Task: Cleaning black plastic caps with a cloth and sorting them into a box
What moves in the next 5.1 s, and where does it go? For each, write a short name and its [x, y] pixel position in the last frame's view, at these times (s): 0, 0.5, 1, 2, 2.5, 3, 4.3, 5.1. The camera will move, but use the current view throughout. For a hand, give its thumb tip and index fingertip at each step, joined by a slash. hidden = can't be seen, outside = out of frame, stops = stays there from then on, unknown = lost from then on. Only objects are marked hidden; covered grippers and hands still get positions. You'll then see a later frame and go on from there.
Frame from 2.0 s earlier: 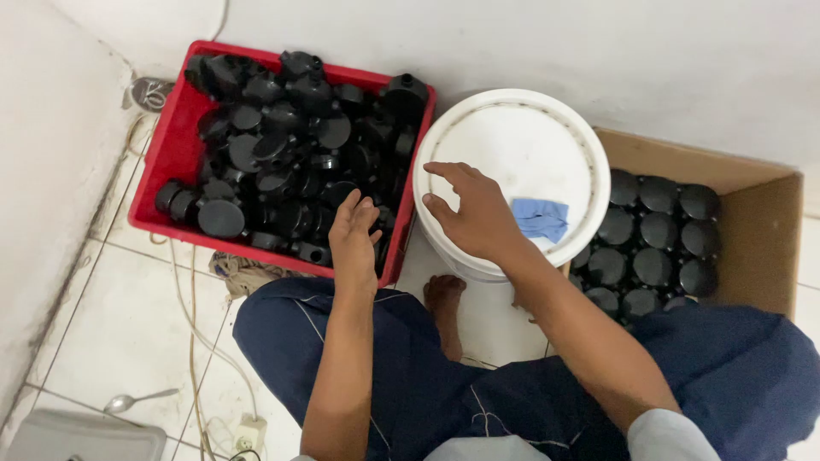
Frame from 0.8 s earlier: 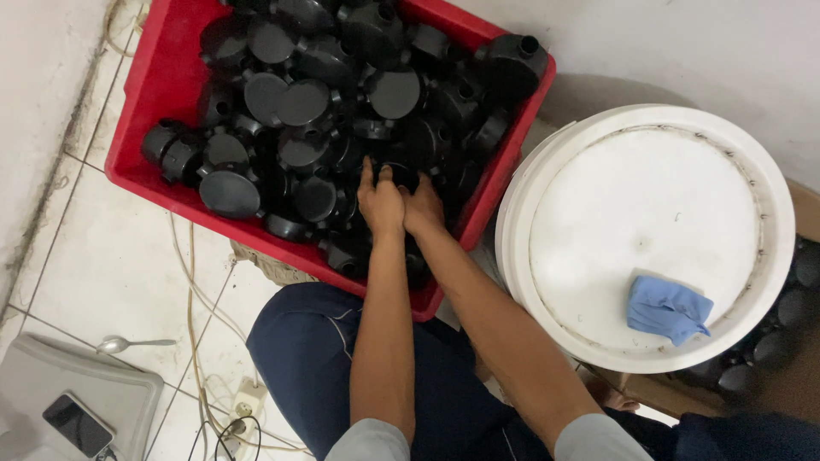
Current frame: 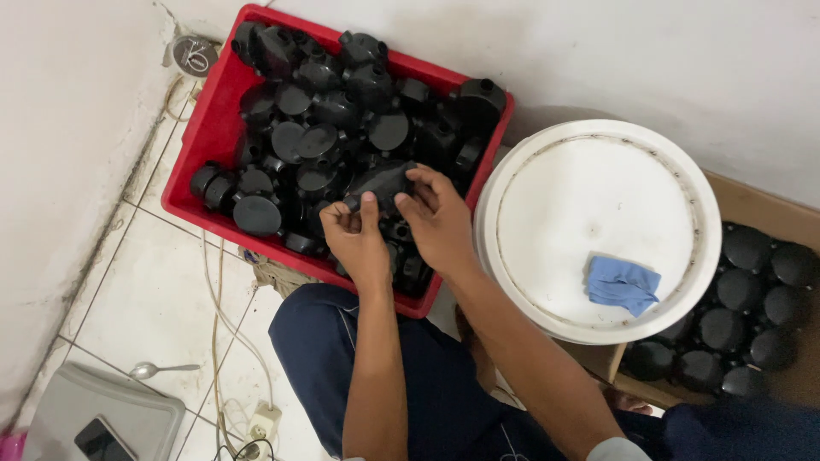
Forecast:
round black plastic cap: [383, 187] [586, 229] [609, 235] [608, 253] [612, 255] [615, 254] [608, 254] [619, 255]
blue cloth: [623, 284] [623, 284] [609, 282] [613, 245] [628, 239] [634, 239] [613, 235] [610, 258]
left hand: [367, 194]/[351, 211] [589, 267]/[556, 196] [594, 269]/[586, 196] [604, 293]/[593, 204] [603, 294]/[594, 199] [605, 290]/[595, 198] [603, 295]/[586, 190] [591, 283]/[588, 191]
right hand: [399, 193]/[409, 174] [609, 253]/[627, 225] [625, 318]/[614, 281] [634, 265]/[619, 245] [635, 261]/[625, 237] [643, 265]/[634, 239] [621, 260]/[602, 240] [609, 289]/[592, 271]

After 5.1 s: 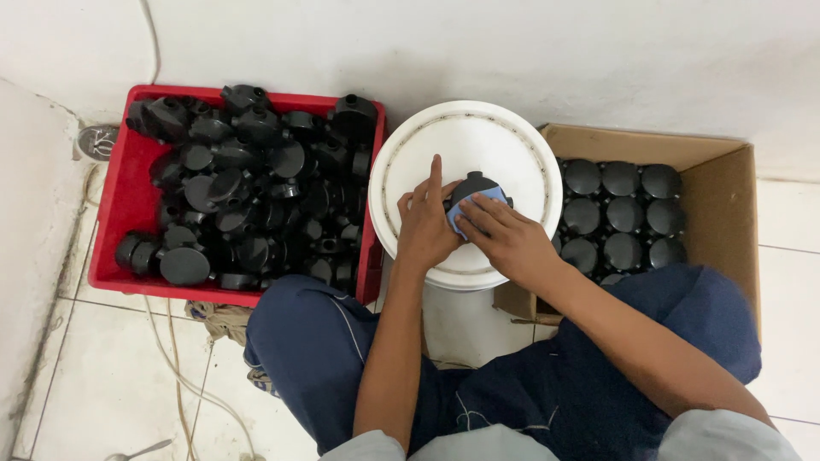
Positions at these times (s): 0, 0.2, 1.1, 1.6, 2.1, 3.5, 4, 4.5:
blue cloth: [471, 207] [470, 191] [472, 200] [495, 189] [496, 190] [495, 191] [495, 223] [478, 217]
right hand: [479, 232]/[460, 221] [478, 209]/[460, 195] [480, 226]/[461, 216] [510, 208]/[491, 189] [515, 207]/[496, 187] [511, 208]/[495, 190] [492, 245]/[481, 230] [474, 239]/[461, 227]

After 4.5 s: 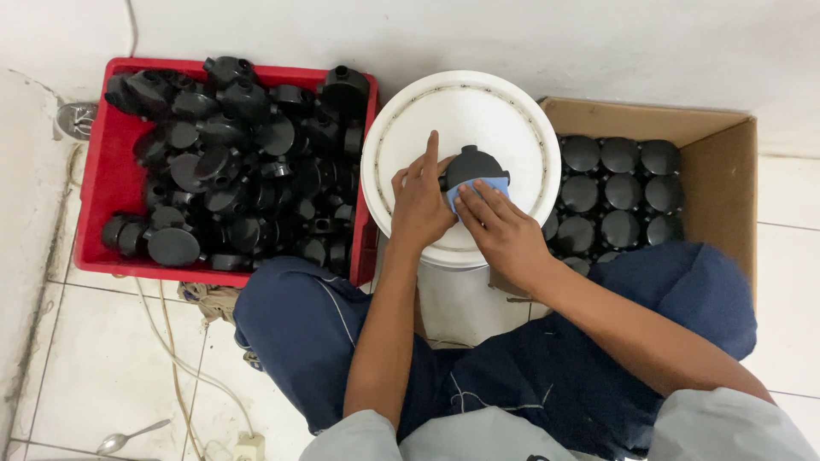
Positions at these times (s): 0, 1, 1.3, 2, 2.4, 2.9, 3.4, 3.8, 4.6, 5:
blue cloth: [475, 191] [483, 166] [470, 169] [479, 156] [470, 183] [489, 174] [481, 162] [479, 154] [470, 160] [487, 167]
left hand: [457, 209]/[432, 134] [474, 215]/[431, 133] [470, 210]/[432, 134] [473, 212]/[437, 134] [463, 202]/[435, 135] [486, 204]/[463, 150] [452, 163]/[444, 204] [466, 176]/[443, 153] [478, 216]/[454, 158] [476, 214]/[453, 157]
right hand: [471, 214]/[458, 201] [490, 186]/[478, 166] [468, 191]/[454, 176] [485, 174]/[470, 154] [469, 206]/[449, 191] [513, 194]/[490, 168] [494, 178]/[471, 163] [488, 180]/[472, 161] [477, 184]/[457, 171] [501, 187]/[479, 172]

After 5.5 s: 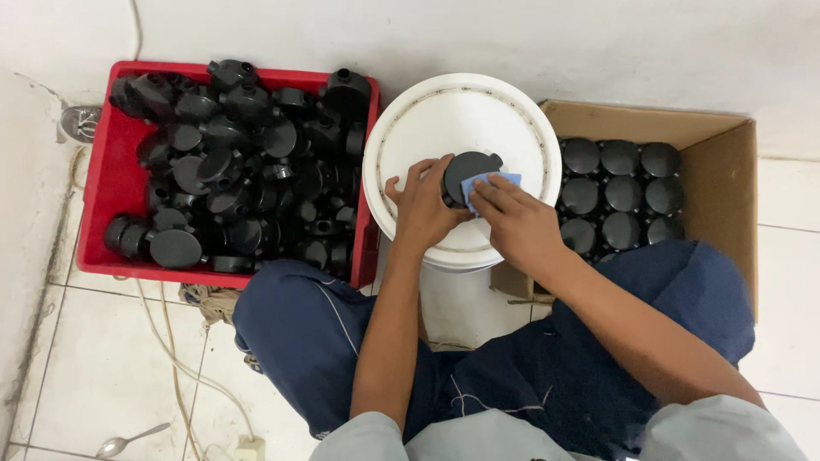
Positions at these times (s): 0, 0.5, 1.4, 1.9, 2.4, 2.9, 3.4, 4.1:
round black plastic cap: [470, 178] [472, 177] [479, 183] [472, 177] [475, 173] [482, 167] [486, 168] [484, 177]
blue cloth: [484, 188] [473, 187] [489, 165] [495, 151] [492, 147] [506, 159] [531, 154] [536, 184]
left hand: [472, 212]/[453, 157] [465, 211]/[445, 147] [487, 220]/[472, 159] [482, 196]/[467, 166] [483, 194]/[467, 169] [481, 194]/[463, 171] [481, 197]/[467, 165] [475, 200]/[474, 164]
right hand: [494, 210]/[473, 197] [484, 214]/[462, 201] [514, 174]/[493, 159] [510, 171]/[490, 155] [512, 161]/[493, 146] [523, 166]/[504, 162] [537, 163]/[531, 145] [527, 178]/[517, 174]

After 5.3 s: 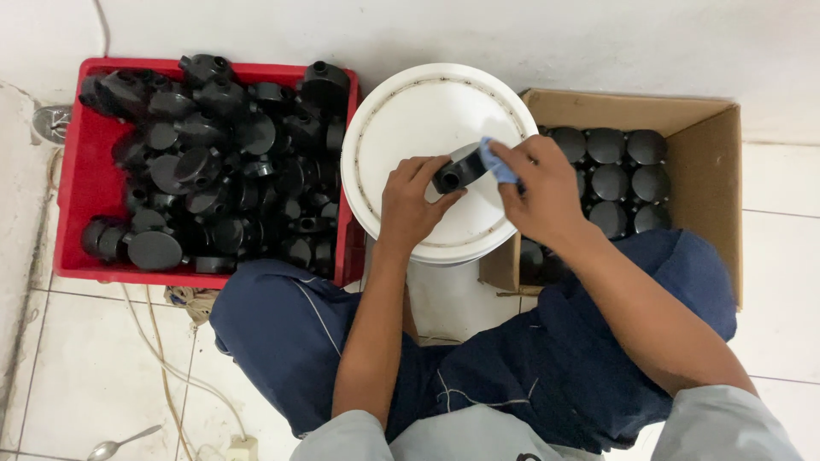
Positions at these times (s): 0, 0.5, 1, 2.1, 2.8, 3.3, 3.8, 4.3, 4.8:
blue cloth: [496, 161] [488, 160] [486, 191] [523, 162] [503, 171] [506, 195] [501, 160] [469, 162] [459, 183]
left hand: [461, 193]/[449, 157] [461, 185]/[442, 154] [459, 186]/[452, 164] [458, 190]/[442, 155] [462, 195]/[449, 160] [454, 187]/[459, 168] [468, 178]/[439, 141] [475, 206]/[435, 133] [463, 211]/[429, 132]
right hand: [507, 175]/[490, 146] [502, 173]/[483, 146] [491, 193]/[475, 184] [519, 156]/[517, 158] [516, 172]/[504, 161] [505, 182]/[495, 186] [513, 167]/[501, 149] [489, 175]/[472, 158] [476, 202]/[454, 188]

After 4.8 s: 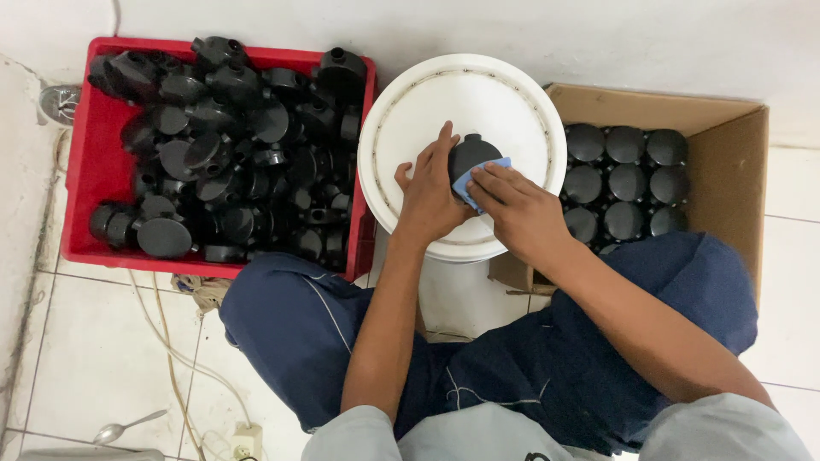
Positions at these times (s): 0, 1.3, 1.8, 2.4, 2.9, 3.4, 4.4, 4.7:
blue cloth: [477, 181] [522, 177] [513, 140] [519, 147] [517, 131] [494, 140] [482, 149] [489, 171]
left hand: [478, 210]/[447, 127] [485, 212]/[467, 140] [456, 201]/[489, 164] [479, 206]/[496, 173] [470, 204]/[499, 181] [492, 197]/[496, 182] [481, 191]/[462, 134] [486, 204]/[457, 124]
right hand: [494, 201]/[471, 186] [535, 176]/[529, 173] [522, 160]/[515, 143] [529, 159]/[520, 154] [532, 141]/[512, 123] [511, 144]/[497, 150] [499, 163]/[480, 152] [499, 186]/[488, 181]

